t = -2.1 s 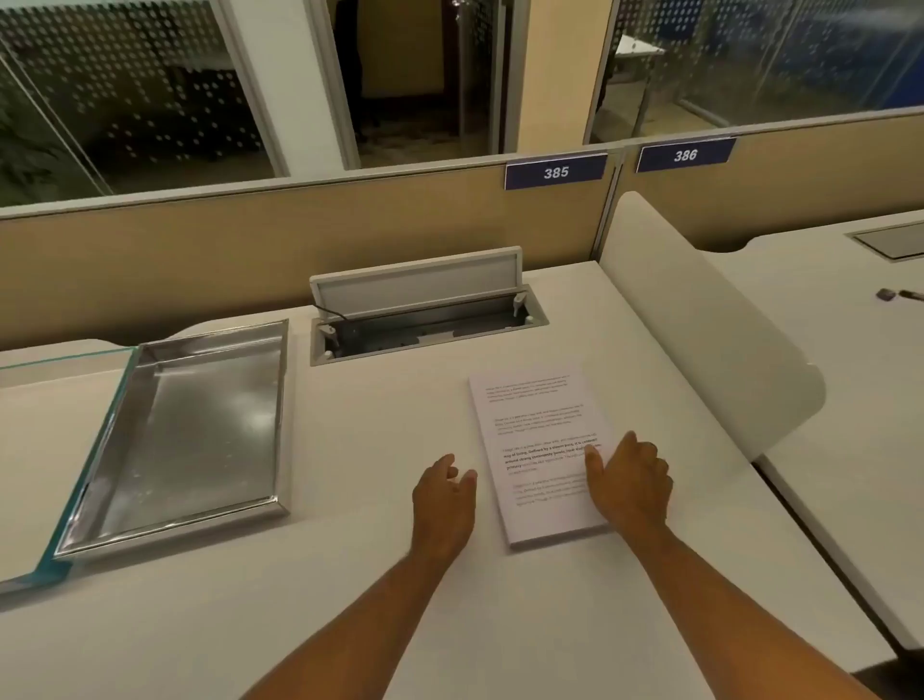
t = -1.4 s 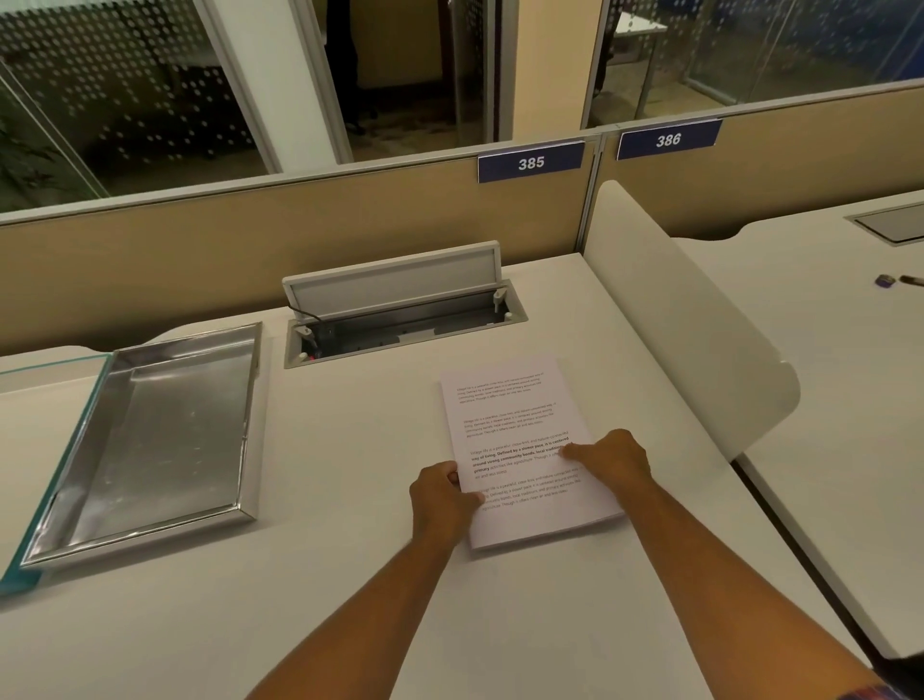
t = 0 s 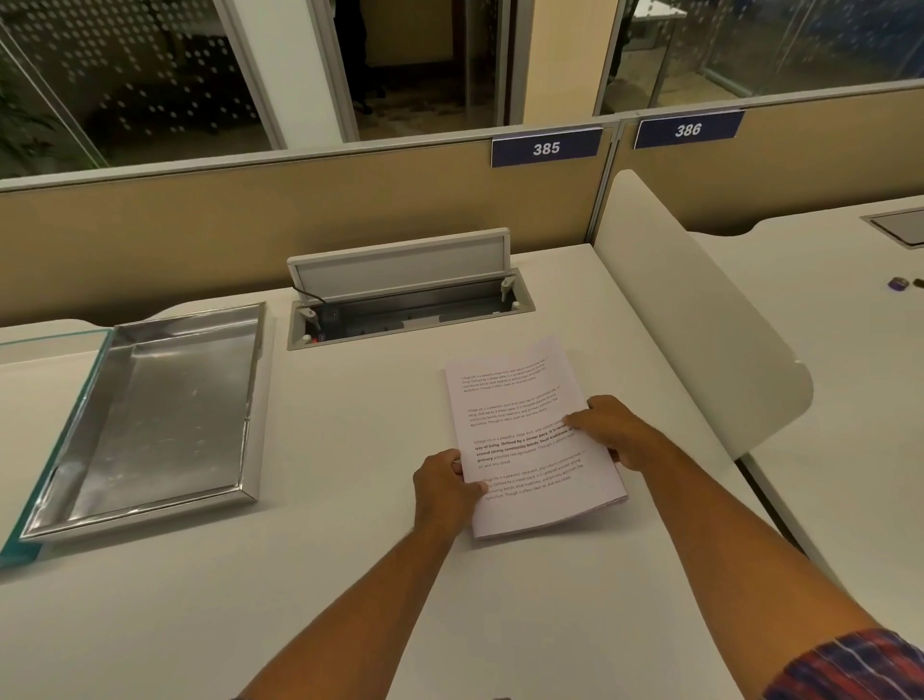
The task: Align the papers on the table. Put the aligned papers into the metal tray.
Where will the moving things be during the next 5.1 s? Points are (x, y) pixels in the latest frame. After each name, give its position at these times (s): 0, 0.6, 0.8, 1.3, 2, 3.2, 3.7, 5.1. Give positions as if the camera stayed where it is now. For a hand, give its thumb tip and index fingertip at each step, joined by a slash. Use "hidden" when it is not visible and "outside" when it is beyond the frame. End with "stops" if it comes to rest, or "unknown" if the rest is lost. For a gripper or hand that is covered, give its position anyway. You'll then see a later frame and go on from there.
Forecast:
stack of printed papers: (528, 433) (483, 407) (424, 413) (315, 462) (262, 496) (241, 472) (163, 402) (167, 408)
left hand: (483, 486)/(472, 466) (404, 408)/(420, 404) (347, 420)/(357, 402) (228, 500)/(229, 469) (146, 483)/(167, 440) (153, 500)/(171, 482) (105, 421)/(115, 415) (129, 454)/(119, 428)
right hand: (565, 420)/(570, 422) (530, 394)/(527, 379) (481, 418)/(482, 401) (384, 485)/(378, 460) (332, 448)/(361, 394) (303, 457)/(302, 462) (213, 389)/(219, 394) (168, 512)/(210, 459)

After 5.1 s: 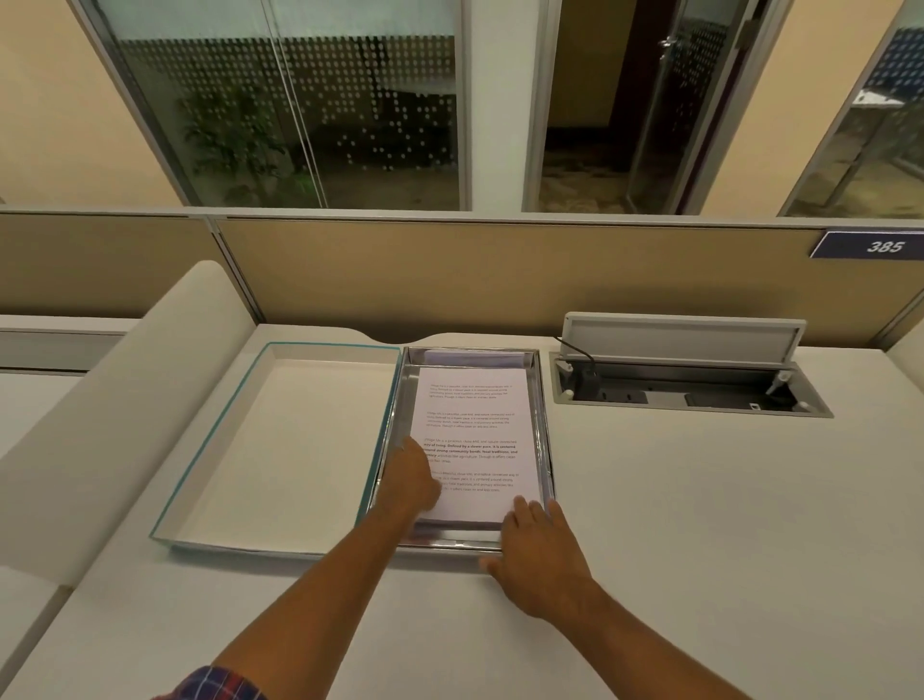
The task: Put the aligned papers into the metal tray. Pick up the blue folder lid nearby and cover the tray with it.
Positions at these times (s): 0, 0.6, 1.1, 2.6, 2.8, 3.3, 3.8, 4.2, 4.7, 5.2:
blue and white folder lid: (289, 445) (289, 445) (290, 444) (465, 420) (461, 425) (463, 436) (465, 441) (463, 443) stops
left hand: (436, 479)/(423, 449) (313, 524)/(251, 506) (284, 524)/(244, 527) (428, 543)/(464, 480) (419, 555)/(459, 491) (430, 571)/(456, 514) (469, 570)/(459, 516) (456, 407)/(435, 376) (461, 409)/(441, 378) (462, 412)/(442, 379)
right hand: (484, 553)/(508, 505) (494, 544)/(508, 510) (493, 541)/(512, 504) (572, 560)/(553, 549) (597, 515)/(582, 502) (554, 504)/(561, 496) (549, 514)/(565, 493) (478, 468)/(506, 427) (478, 476)/(506, 443) (476, 475)/(505, 437)

